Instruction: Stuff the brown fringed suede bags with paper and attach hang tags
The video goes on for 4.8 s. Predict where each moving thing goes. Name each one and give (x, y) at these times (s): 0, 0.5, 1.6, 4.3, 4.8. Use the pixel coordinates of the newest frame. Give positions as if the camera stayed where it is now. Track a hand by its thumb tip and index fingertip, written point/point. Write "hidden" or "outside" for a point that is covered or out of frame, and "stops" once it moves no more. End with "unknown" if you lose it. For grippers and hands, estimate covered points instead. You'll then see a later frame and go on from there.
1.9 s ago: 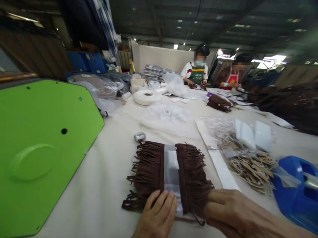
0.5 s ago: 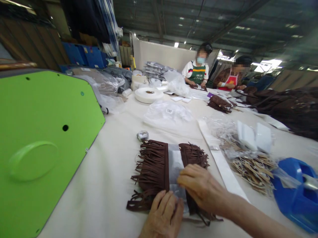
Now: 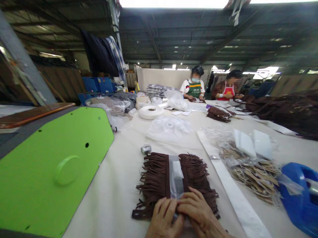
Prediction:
brown fringed suede bag: (176, 186) (177, 188) (176, 186) (173, 178) (173, 178)
left hand: (179, 216)/(183, 212) (169, 176)/(176, 166) (180, 184)/(183, 172) unknown
right hand: (182, 216)/(174, 210) (193, 184)/(186, 174) (176, 168)/(170, 166) (263, 168)/(265, 171) (306, 144)/(304, 150)

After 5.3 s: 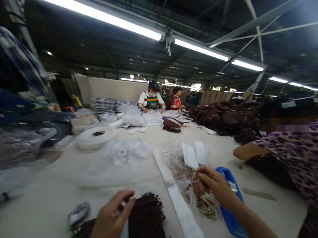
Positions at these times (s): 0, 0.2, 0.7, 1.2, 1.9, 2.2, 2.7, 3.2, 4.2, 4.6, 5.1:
brown cardboard hang tag with string: (198, 189) (187, 201) (144, 206) (141, 235) outside (124, 227) outside hidden hidden hidden hidden
right hand: (197, 172)/(196, 175) (180, 185)/(180, 189) (161, 193)/(161, 194) (145, 200)/(142, 203) (146, 197)/(140, 189) (130, 215)/(122, 222) outside/(114, 229) (97, 220)/(93, 227) unknown

